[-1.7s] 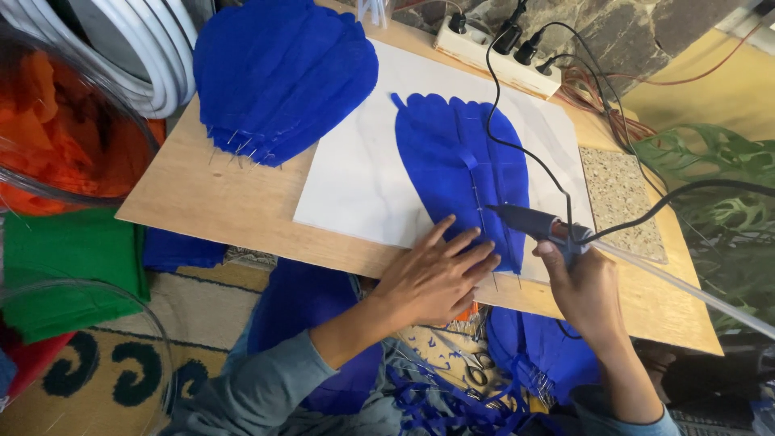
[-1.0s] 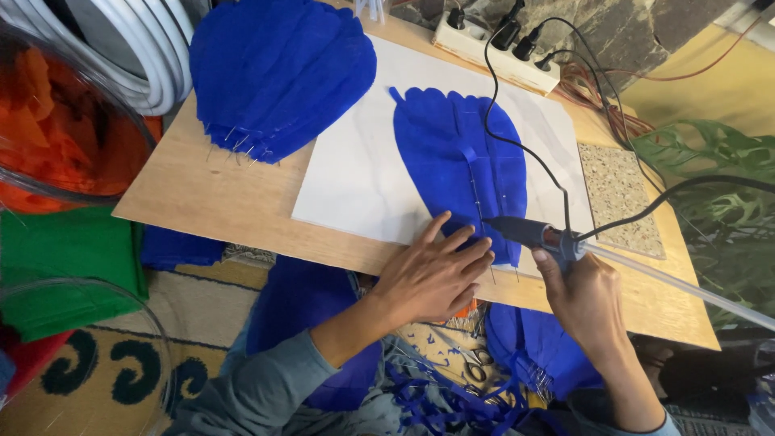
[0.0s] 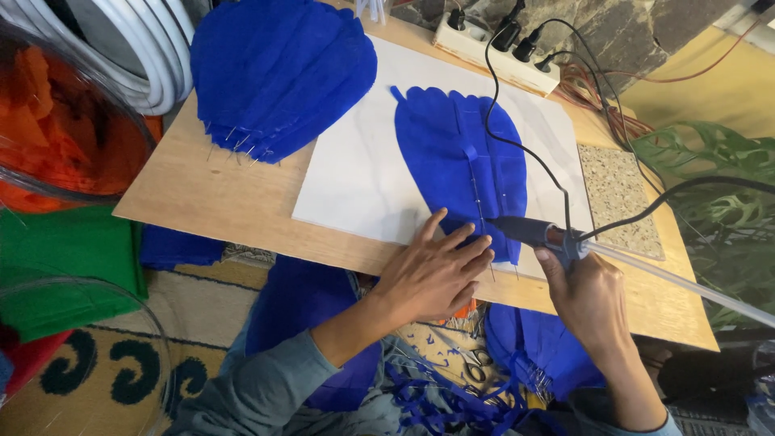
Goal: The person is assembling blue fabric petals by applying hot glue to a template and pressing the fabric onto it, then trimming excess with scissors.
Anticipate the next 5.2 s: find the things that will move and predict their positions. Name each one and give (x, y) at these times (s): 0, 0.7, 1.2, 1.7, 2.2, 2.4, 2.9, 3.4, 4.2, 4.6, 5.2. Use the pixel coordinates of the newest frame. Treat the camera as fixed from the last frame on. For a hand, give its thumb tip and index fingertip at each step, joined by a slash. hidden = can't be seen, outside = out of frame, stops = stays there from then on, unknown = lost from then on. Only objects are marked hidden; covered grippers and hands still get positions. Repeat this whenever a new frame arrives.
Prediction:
blue-grey hot glue gun: (549, 237) (552, 245) (551, 247) (552, 248) (553, 249) (557, 249) (561, 258) (557, 277) (650, 223) (640, 222) (634, 222)
left hand: (471, 282)/(487, 253) (469, 286)/(483, 261) (472, 287)/(482, 259) (471, 286)/(481, 260) (471, 284)/(481, 259) (466, 281)/(480, 256) (467, 281)/(482, 255) (469, 281)/(484, 256) (455, 129)/(462, 110) (447, 144)/(445, 146) (477, 170)/(473, 162)
right hand: (527, 249)/(561, 275) (532, 259)/(557, 276) (546, 261)/(559, 252) (544, 260)/(560, 251) (545, 262)/(561, 253) (549, 261)/(564, 249) (554, 275)/(549, 277) (551, 295)/(558, 278) (657, 256)/(672, 230) (652, 245)/(659, 215) (475, 180)/(472, 152)

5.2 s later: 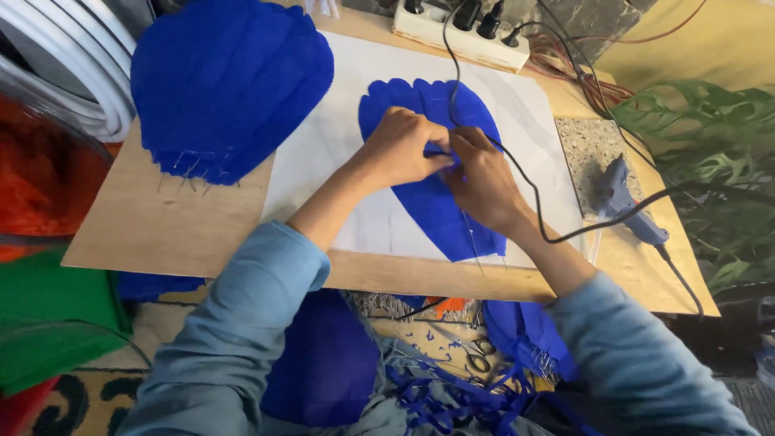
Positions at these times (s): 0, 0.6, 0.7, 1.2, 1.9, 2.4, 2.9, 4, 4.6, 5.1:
narrow blue fabric strip: (441, 153) (466, 178) (462, 181) (453, 174) (454, 174) (454, 173) (450, 174) (452, 171) (461, 174) (453, 177)
left hand: (448, 161)/(443, 153) (414, 158)/(440, 150) (414, 157)/(440, 149) (426, 158)/(441, 154) (447, 146)/(440, 135) (453, 166)/(439, 149) (459, 195)/(437, 154) (467, 203)/(442, 145) (451, 202)/(456, 185) (447, 241)/(460, 228)
right hand: (447, 172)/(442, 142) (483, 193)/(470, 183) (484, 211)/(466, 202) (476, 238)/(470, 232) (471, 241)/(468, 240) (470, 245)/(469, 241) (476, 238)/(473, 234) (476, 258)/(465, 251) (476, 262)/(472, 254) (488, 249)/(477, 244)

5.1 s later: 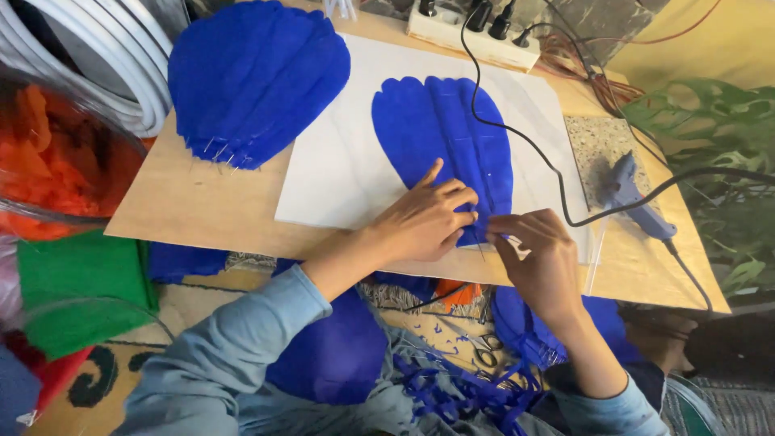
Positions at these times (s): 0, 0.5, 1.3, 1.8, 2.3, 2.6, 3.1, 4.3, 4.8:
blue-grey hot glue gun: (631, 197) (631, 197) (632, 191) (618, 274) (550, 250) (543, 248) stops
narrow blue fabric strip: (463, 167) (462, 161) (468, 160) (456, 148) (452, 147) stops
left hand: (458, 231)/(470, 219) (481, 239)/(479, 229) (480, 225)/(485, 224) (468, 212)/(470, 202) (461, 212)/(470, 211) stops
right hand: (495, 236)/(484, 230) (489, 235)/(483, 228) (634, 220)/(647, 204) (610, 301)/(624, 278) (541, 267)/(555, 248) (536, 267)/(550, 247) (535, 266)/(549, 248) (532, 268)/(549, 250) (532, 271)/(550, 255)

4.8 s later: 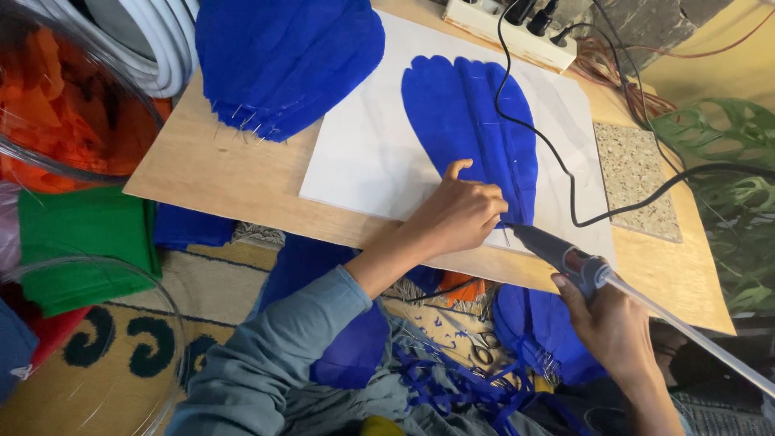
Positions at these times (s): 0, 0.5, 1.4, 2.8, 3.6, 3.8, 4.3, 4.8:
blue-grey hot glue gun: (572, 260) (559, 310) (646, 210) (647, 217) stops
narrow blue fabric strip: (487, 143) (492, 142) (508, 147) (505, 163) (500, 146) (503, 148) (509, 152) (507, 146)
black-handled metal scissors: (472, 340) (472, 340) (472, 340) (472, 340) (479, 342) (509, 375) (589, 267) (560, 246)
left hand: (491, 212)/(501, 211) (492, 212)/(503, 210) (509, 219)/(508, 219) (500, 228)/(505, 220) (503, 210)/(508, 201) (510, 205)/(509, 207) (510, 210)/(505, 213) (512, 212)/(511, 214)
right hand: (561, 278)/(579, 264) (571, 338)/(577, 292) (649, 249)/(664, 213) (520, 361)/(507, 349) (487, 357)/(487, 342) (521, 397)/(517, 383) (612, 306)/(597, 262) (577, 273)/(561, 232)

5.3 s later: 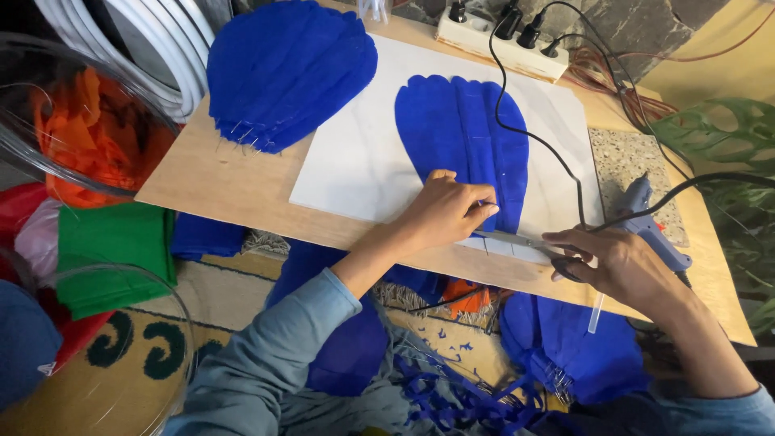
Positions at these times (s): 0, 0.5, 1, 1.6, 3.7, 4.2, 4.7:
scalloped blue fabric petal: (465, 148) (465, 148) (465, 148) (465, 148) (461, 140) (477, 159) (477, 159)
narrow blue fabric strip: (476, 153) (480, 155) (492, 159) (492, 159) (473, 148) (497, 169) (497, 169)
black-handled metal scissors: (542, 249) (546, 251) (576, 393) (506, 376) (485, 357) stops
left hand: (491, 209)/(489, 211) (496, 205)/(490, 210) (497, 224)/(498, 224) (455, 250)/(457, 262) (463, 173)/(444, 142) (453, 255)/(449, 236) (335, 371)/(319, 325)
right hand: (568, 273)/(547, 238) (569, 273)/(549, 240) (594, 412)/(576, 373) (514, 393)/(512, 376) unknown

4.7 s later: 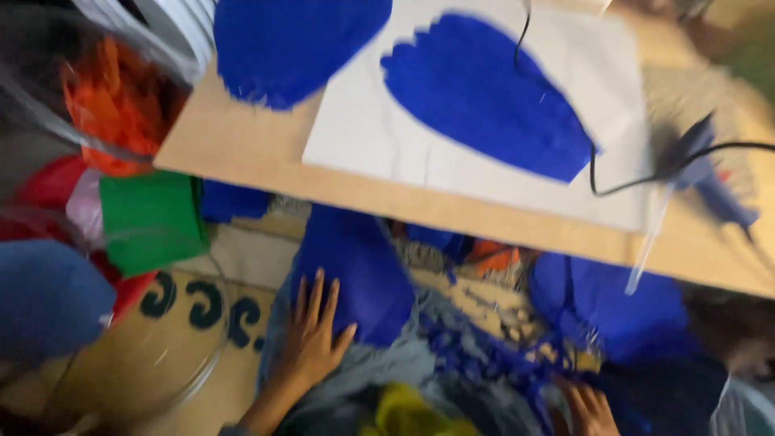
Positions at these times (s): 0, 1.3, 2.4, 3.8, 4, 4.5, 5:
thin metal wire: hidden hidden (504, 295) (454, 259) (457, 261) (453, 243) (451, 235)
left hand: (355, 327)/(336, 283) (387, 325)/(390, 293) (491, 314)/(502, 290) (450, 226)/(445, 212) (458, 239)/(446, 204) (461, 248)/(460, 236) (456, 234)/(452, 234)
right hand: (550, 412)/(551, 379) (513, 346)/(509, 338) (517, 286)/(517, 280) (464, 295)/(464, 292) (464, 291)/(464, 292) (462, 284)/(462, 276) (466, 288)/(464, 287)

